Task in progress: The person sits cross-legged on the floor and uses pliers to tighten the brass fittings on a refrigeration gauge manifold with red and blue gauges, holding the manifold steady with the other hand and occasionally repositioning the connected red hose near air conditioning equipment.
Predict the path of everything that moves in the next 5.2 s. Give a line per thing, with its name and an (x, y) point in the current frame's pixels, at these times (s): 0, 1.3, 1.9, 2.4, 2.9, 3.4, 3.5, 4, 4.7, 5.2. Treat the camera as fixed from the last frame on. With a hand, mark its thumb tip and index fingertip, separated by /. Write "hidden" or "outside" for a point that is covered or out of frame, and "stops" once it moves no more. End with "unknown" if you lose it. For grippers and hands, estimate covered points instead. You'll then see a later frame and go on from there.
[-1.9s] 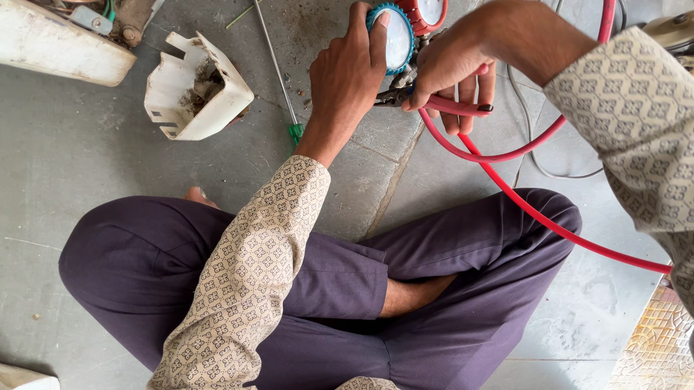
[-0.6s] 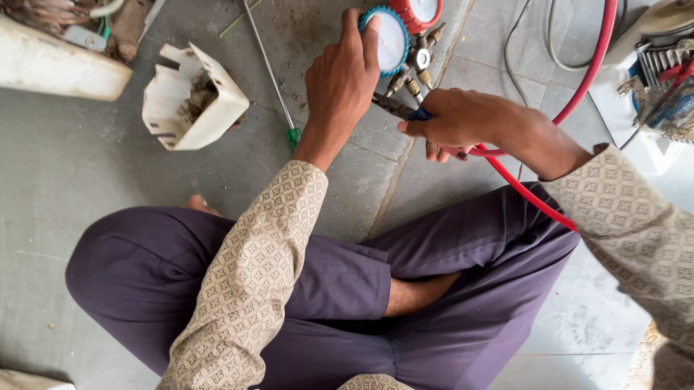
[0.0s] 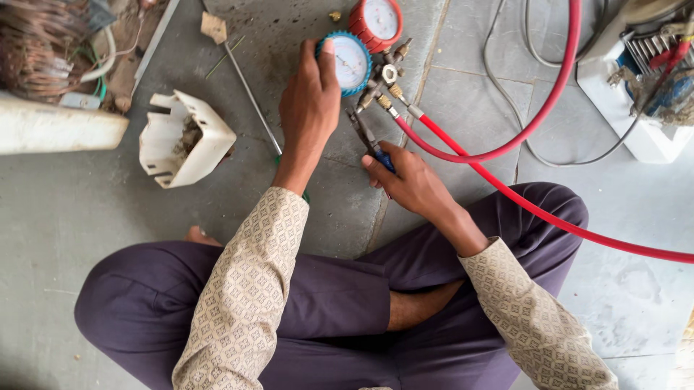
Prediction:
pliers with red and blue handles: (373, 149) (370, 151) (364, 153) (345, 177) (337, 186) (340, 173) stops
left hand: (328, 47)/(325, 45) (331, 56)/(325, 52) (326, 50)/(324, 53) (328, 56)/(321, 52) (330, 56)/(325, 54) (333, 54)/(332, 59) (335, 53)/(334, 60) (348, 52)/(340, 64) (338, 53)/(333, 66) (338, 52)/(333, 70)
right hand: (365, 159)/(377, 165) (356, 166)/(372, 175) (349, 172)/(354, 177) (340, 178)/(324, 183) (336, 177)/(309, 187) (335, 166)/(314, 170) (339, 165)/(318, 163) (339, 165)/(322, 172) (334, 168)/(317, 167) (332, 166)/(318, 166)

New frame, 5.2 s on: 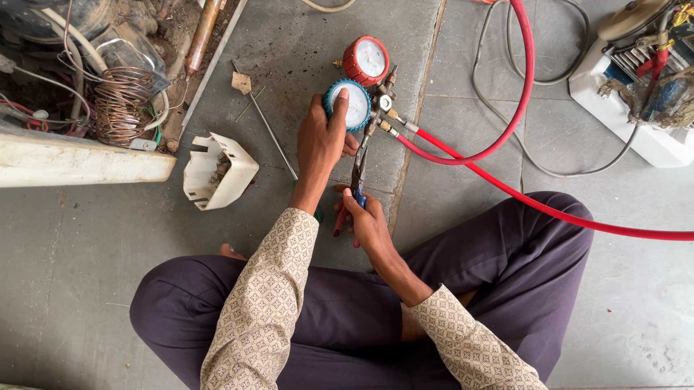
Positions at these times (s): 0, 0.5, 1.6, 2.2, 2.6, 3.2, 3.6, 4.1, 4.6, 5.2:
right hand: (347, 191)/(335, 192) (347, 188)/(336, 199) (345, 185)/(331, 191) (341, 188)/(331, 185) (340, 193)/(339, 179) (327, 201)/(345, 182) (344, 191)/(345, 181) (346, 190)/(348, 176) (344, 192)/(350, 174) (343, 189)/(355, 193)

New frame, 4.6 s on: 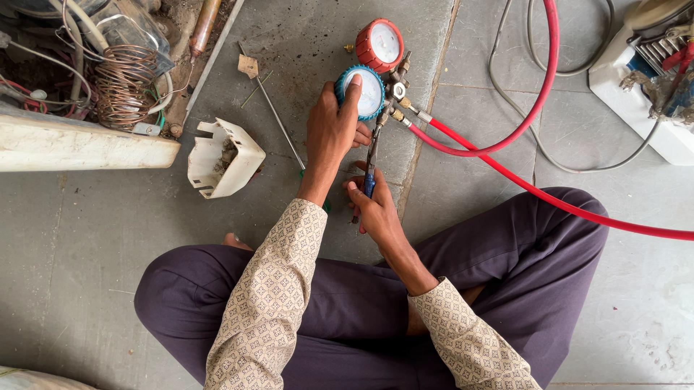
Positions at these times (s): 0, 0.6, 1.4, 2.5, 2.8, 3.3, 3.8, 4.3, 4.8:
right hand: (350, 183)/(357, 164) (349, 179)/(362, 184) (348, 175)/(359, 182) (358, 172)/(351, 173) (358, 173)/(353, 173) (361, 173)/(347, 171) (361, 175)/(348, 172) (357, 175)/(348, 175) (356, 177)/(346, 187)

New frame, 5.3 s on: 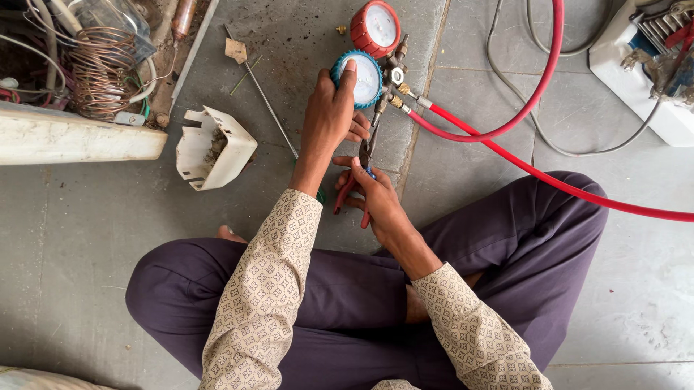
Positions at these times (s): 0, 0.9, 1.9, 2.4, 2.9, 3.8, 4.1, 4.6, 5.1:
pliers with red and blue handles: (363, 169) (363, 161) (362, 165) (361, 166) (362, 165) (371, 164) (385, 165) (397, 156) (397, 134)
right hand: (356, 159)/(336, 165) (356, 151)/(354, 177) (358, 154)/(335, 169) (356, 156)/(334, 160) (356, 155)/(337, 170) (362, 154)/(360, 176) (373, 167)/(366, 174) (385, 162)/(396, 184) (385, 143)/(391, 156)

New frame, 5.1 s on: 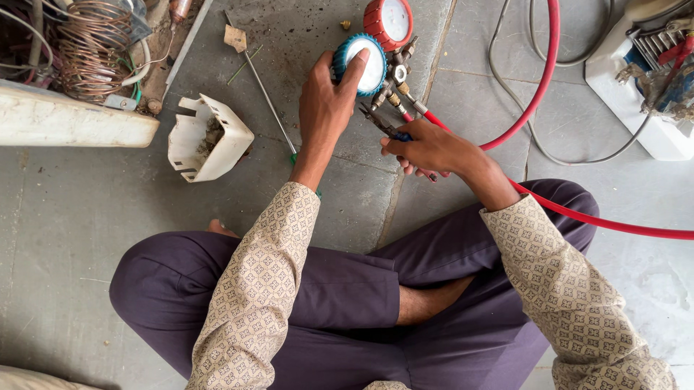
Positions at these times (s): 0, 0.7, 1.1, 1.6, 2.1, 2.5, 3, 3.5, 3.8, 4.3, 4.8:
pliers with red and blue handles: (395, 134) (397, 130) (396, 137) (399, 128) (400, 136) (397, 136) (398, 122) (409, 150) (426, 171) (397, 167) (380, 152)
left hand: (364, 53)/(354, 73) (363, 53)/(350, 67) (356, 54)/(351, 74) (368, 58)/(352, 67) (371, 53)/(353, 61) (366, 54)/(352, 67) (371, 56)/(349, 63) (364, 52)/(350, 66) (357, 51)/(344, 70) (345, 50)/(344, 75) (343, 51)/(346, 77)
right hand: (382, 142)/(387, 156) (378, 142)/(408, 152) (376, 153)/(399, 160) (385, 138)/(410, 150) (387, 146)/(399, 150) (380, 142)/(397, 158) (383, 133)/(415, 144) (400, 174)/(394, 165) (395, 186)/(391, 192) (387, 179)/(385, 181) (376, 168)/(371, 173)

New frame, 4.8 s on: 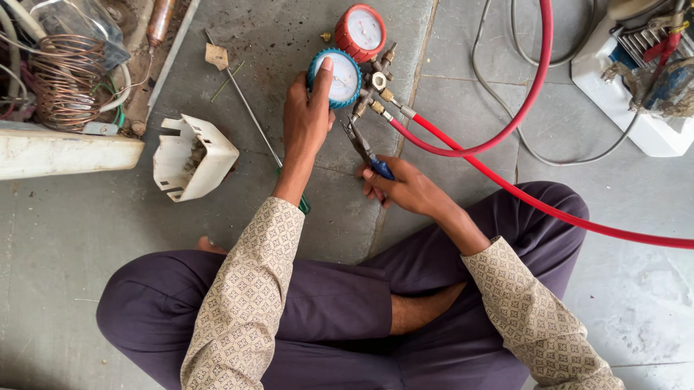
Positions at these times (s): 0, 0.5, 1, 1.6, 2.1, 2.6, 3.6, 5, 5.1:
pliers with red and blue handles: (370, 159) (369, 156) (373, 155) (382, 153) (382, 140) (383, 158) (377, 156) stops
left hand: (327, 62)/(332, 87) (327, 62)/(330, 87) (328, 63)/(331, 87) (343, 68)/(332, 81) (351, 70)/(333, 82) (339, 65)/(331, 81) (320, 56)/(324, 96) (339, 59)/(330, 82) (344, 62)/(330, 81)
right hand: (366, 175)/(363, 180) (364, 170)/(365, 179) (364, 165)/(379, 183) (372, 163)/(387, 178) (390, 154)/(415, 171) (375, 168)/(379, 178) (368, 166)/(371, 169) (361, 164)/(376, 178) (366, 164)/(384, 177)

